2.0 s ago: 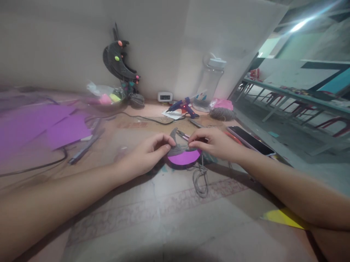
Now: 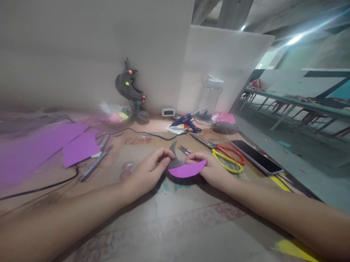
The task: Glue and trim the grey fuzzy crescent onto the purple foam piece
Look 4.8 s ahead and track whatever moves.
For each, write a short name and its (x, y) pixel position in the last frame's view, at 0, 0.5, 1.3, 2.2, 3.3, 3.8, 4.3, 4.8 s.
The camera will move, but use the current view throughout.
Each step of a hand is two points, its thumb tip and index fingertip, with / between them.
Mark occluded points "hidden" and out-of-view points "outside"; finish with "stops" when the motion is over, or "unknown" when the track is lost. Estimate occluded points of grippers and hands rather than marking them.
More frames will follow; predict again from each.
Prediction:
left hand: (168, 158)/(172, 160) (177, 172)/(175, 157) (177, 171)/(176, 156) (176, 169)/(178, 152) (170, 170)/(171, 152) (172, 167)/(170, 143) (170, 163)/(173, 154) (168, 156)/(166, 166)
right hand: (185, 162)/(187, 168) (187, 165)/(189, 171) (186, 162)/(191, 170) (189, 159)/(192, 168) (188, 164)/(192, 160) (191, 158)/(195, 164) (192, 157)/(196, 162) (200, 155)/(192, 160)

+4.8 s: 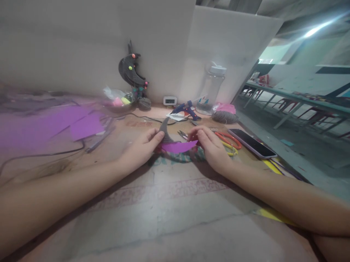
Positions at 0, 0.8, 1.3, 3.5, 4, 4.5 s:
left hand: (166, 133)/(164, 142) (170, 138)/(168, 143) (173, 144)/(174, 141) (172, 139)/(173, 135) stops
right hand: (196, 132)/(189, 137) (187, 148)/(183, 147) (193, 137)/(190, 140) unknown

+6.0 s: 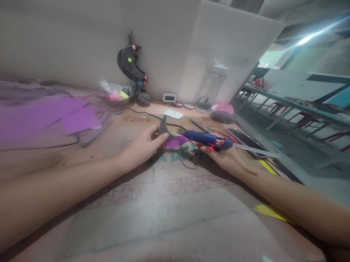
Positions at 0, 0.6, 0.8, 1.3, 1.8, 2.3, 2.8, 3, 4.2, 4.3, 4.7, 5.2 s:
blue hot glue gun: (208, 140) (207, 143) (210, 139) (206, 142) (205, 143) (205, 144) (206, 143) (205, 143) (182, 105) stops
right hand: (202, 146)/(201, 145) (201, 147)/(205, 148) (204, 144)/(204, 143) (200, 146)/(206, 148) (200, 148)/(205, 149) (199, 148)/(203, 148) (200, 147)/(203, 147) (200, 147)/(202, 146) (182, 112)/(184, 110) (183, 112)/(185, 110) (196, 106)/(192, 107) (185, 144)/(180, 136)

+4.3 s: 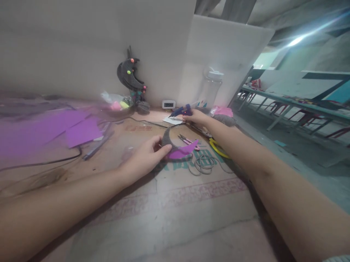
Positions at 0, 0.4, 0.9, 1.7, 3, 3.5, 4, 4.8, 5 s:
purple crescent partly wrapped in grey yarn: (176, 151) (175, 148) (172, 144) (174, 148) (178, 155) (178, 155) (180, 159) stops
loose grey yarn strand: (203, 163) (203, 163) (193, 159) (195, 154) (195, 150) (194, 148) (190, 151) (188, 153) (186, 154)
left hand: (173, 147)/(171, 149) (170, 144)/(168, 147) (168, 141)/(165, 144) (169, 143)/(167, 146) (174, 144)/(175, 146) (173, 145)/(175, 146) (174, 147)/(179, 147) stops
right hand: (182, 118)/(185, 116) (195, 113)/(191, 114) (186, 152)/(181, 143) (193, 146)/(194, 155) (193, 146)/(194, 155) (192, 144)/(186, 141) (190, 150)/(189, 138) (188, 153)/(187, 155) (187, 154)/(186, 155)

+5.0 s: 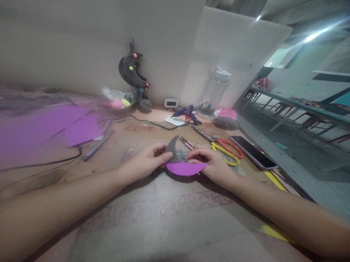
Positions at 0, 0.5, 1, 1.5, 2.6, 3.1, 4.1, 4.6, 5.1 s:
purple crescent partly wrapped in grey yarn: (180, 165) (180, 165) (181, 165) (182, 161) (181, 156) (182, 157) (172, 160) stops
loose grey yarn strand: (186, 159) (187, 159) (187, 159) hidden hidden hidden (183, 164) (182, 169) (200, 162)
left hand: (176, 154)/(181, 152) (175, 155)/(180, 153) (176, 156)/(178, 158) (175, 154)/(178, 152) (174, 152)/(171, 148) (172, 151)/(173, 149) (173, 150)/(170, 161) (175, 154)/(173, 160) (174, 151)/(168, 155)
right hand: (188, 160)/(187, 161) (187, 158)/(187, 160) (187, 158)/(187, 160) (192, 159)/(186, 159) (197, 152)/(191, 142) (190, 161)/(191, 161) (184, 163)/(180, 159) (186, 165)/(181, 165) (199, 140)/(197, 138)

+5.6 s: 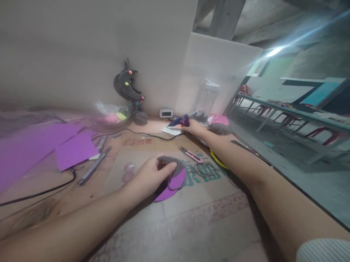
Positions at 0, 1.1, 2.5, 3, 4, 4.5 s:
purple crescent partly wrapped in grey yarn: (175, 177) (170, 167) (168, 171) stops
blue hot glue gun: (180, 122) (225, 155) (198, 174) (198, 175) (200, 173) (202, 170)
left hand: (177, 164)/(174, 165) (168, 154)/(165, 165) (168, 155)/(166, 159) stops
right hand: (182, 127)/(183, 124) (208, 158)/(206, 156) (192, 181)/(200, 177) (192, 182)/(200, 178) (193, 178)/(200, 177) (195, 177)/(200, 176)

